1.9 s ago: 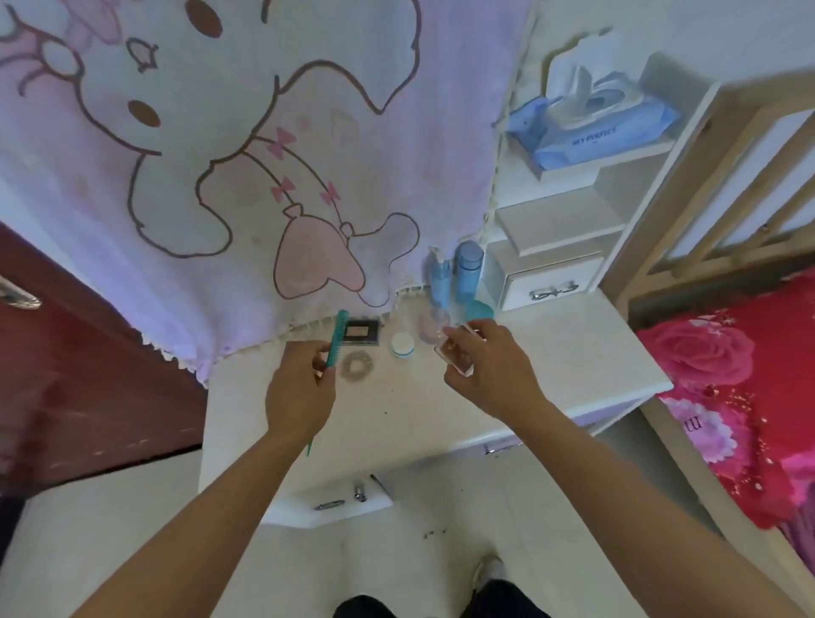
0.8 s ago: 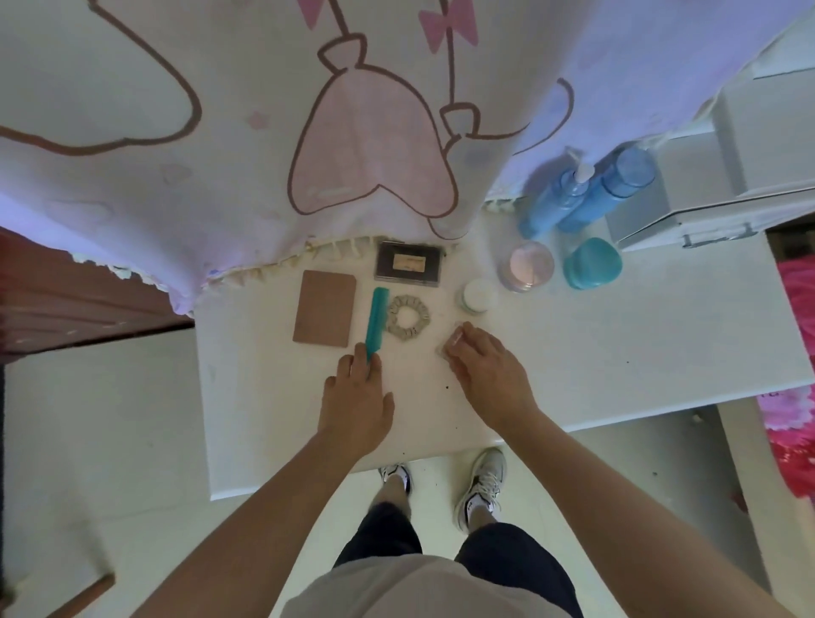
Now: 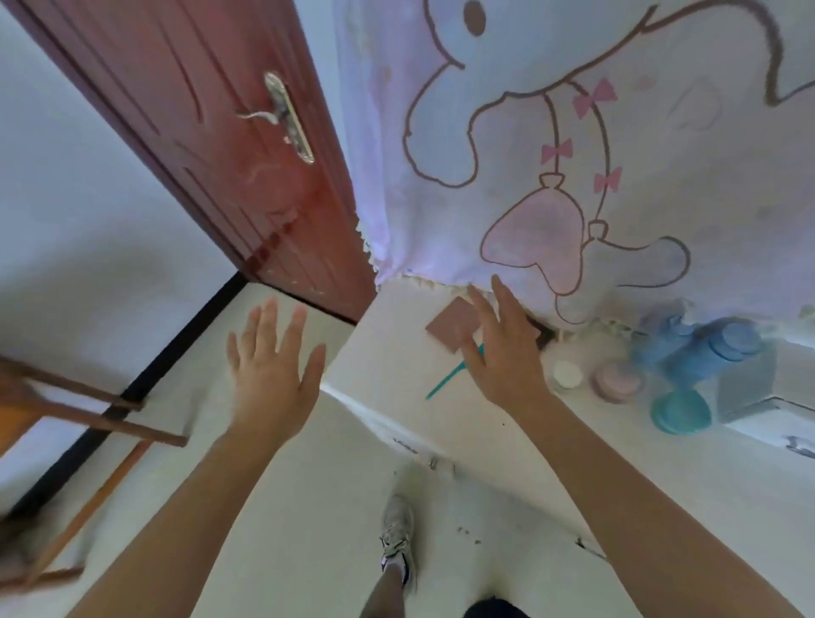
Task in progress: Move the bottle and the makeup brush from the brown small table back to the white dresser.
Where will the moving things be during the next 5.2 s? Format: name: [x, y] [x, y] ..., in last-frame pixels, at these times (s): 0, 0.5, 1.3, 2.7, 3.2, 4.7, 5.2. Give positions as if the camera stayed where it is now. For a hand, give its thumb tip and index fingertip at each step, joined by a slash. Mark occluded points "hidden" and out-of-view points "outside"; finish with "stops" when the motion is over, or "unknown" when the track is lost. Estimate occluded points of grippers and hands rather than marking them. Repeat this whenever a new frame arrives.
left hand: [317, 345]/[296, 312] outside outside outside outside outside outside
right hand: [463, 329]/[475, 289] outside outside outside outside outside outside

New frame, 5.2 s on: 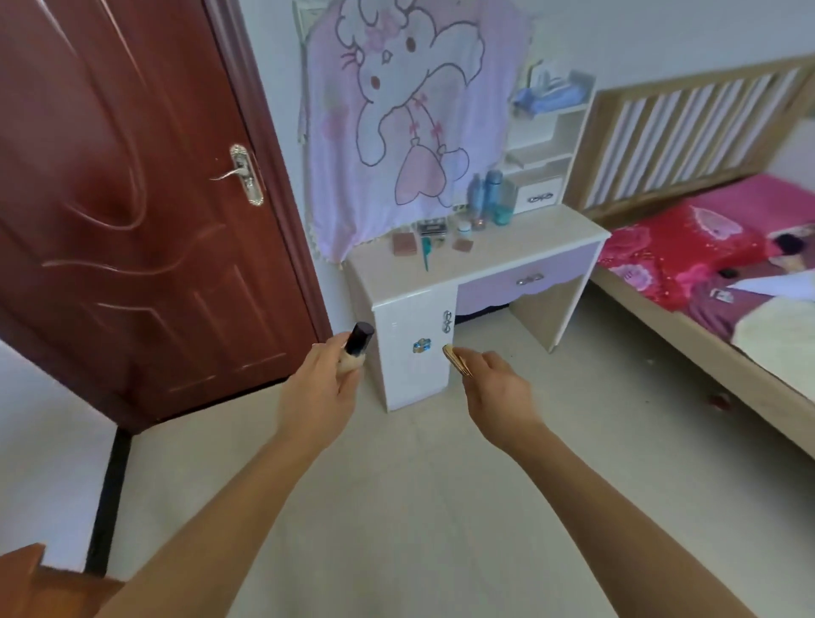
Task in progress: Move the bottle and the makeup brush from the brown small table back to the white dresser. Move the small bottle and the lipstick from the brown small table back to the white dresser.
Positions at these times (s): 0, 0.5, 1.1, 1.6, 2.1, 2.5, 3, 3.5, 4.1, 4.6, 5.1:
foundation bottle with black cap: [354, 348] [440, 227] [485, 168] [496, 197] [497, 223] stops
gold makeup brush tube: [457, 361] [518, 260] [542, 201] [532, 210] [520, 231] stops
left hand: [357, 364]/[353, 339] [441, 240]/[437, 221] [490, 177]/[488, 167] [503, 199]/[498, 196] [502, 226]/[498, 221] [498, 225]/[494, 219] [476, 200]/[458, 201] [435, 182]/[407, 175] [367, 380]/[299, 408] outside outside
right hand: [473, 381]/[459, 348] [527, 262]/[523, 248] [547, 194]/[545, 185] [542, 200]/[535, 202] [526, 228]/[521, 224] [522, 232]/[516, 225] [508, 198]/[500, 190] [445, 176]/[429, 159] [329, 338]/[279, 314] [47, 499]/outside outside

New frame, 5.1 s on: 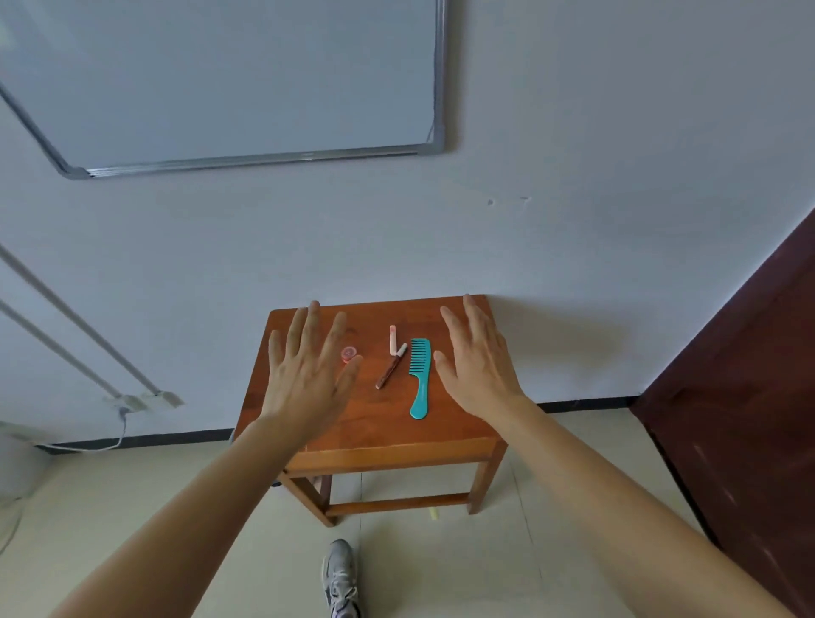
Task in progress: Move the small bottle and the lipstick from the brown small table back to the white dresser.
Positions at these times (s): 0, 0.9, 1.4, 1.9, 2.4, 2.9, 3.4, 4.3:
small round pink jar: [349, 354] [349, 354] [340, 345] [345, 255] [507, 309] hidden hidden hidden
dark red lipstick with silver cap: [391, 366] [391, 366] [396, 345] [416, 272] [608, 416] hidden hidden hidden
left hand: [360, 354]/[340, 308] [357, 364]/[357, 340] [340, 353]/[352, 340] [341, 259]/[346, 245] [499, 321]/[523, 295] unknown
right hand: [436, 354]/[447, 309] [378, 354]/[389, 338] [387, 349]/[390, 341] [409, 286]/[412, 280] [580, 437]/[583, 435] unknown

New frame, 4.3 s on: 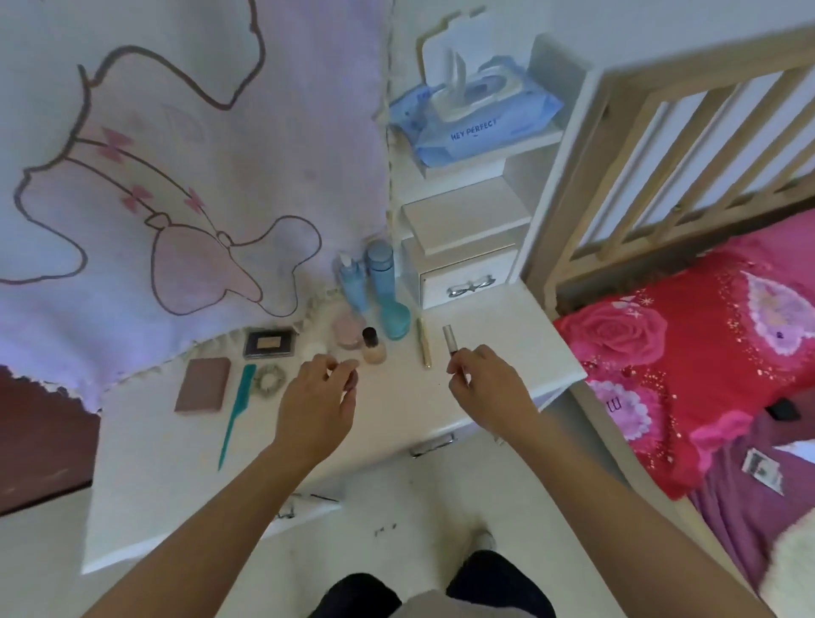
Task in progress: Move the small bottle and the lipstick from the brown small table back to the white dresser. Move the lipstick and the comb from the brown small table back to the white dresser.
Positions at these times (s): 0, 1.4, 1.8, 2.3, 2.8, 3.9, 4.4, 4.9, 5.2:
dark red lipstick with silver cap: [456, 354] [403, 370] stops
left hand: [351, 390]/[351, 370] [298, 358]/[280, 346] [185, 499]/[123, 490] unknown
right hand: [459, 376]/[453, 370] [391, 326]/[392, 309] [313, 374]/[299, 334] outside unknown

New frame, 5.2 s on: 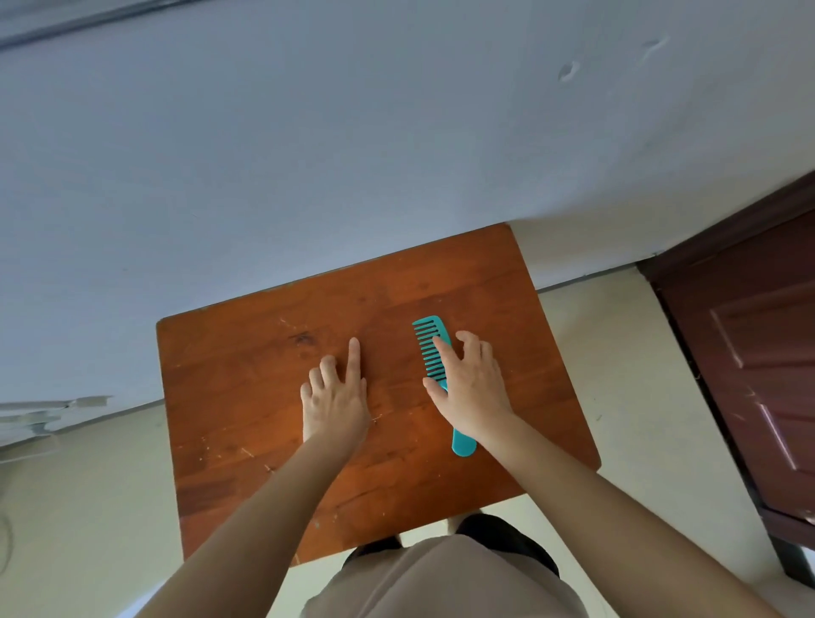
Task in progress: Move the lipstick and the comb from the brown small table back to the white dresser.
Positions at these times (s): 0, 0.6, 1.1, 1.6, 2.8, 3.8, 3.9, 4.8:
pink lipstick tube: [352, 367] [343, 370] outside outside outside outside outside outside
teal wide-tooth comb: [443, 378] [448, 394] outside outside outside outside stops
left hand: [362, 379]/[347, 339] [336, 410]/[359, 351] [722, 542]/outside outside outside outside outside outside
right hand: [427, 374]/[441, 336] [451, 406]/[449, 363] outside outside outside outside outside outside

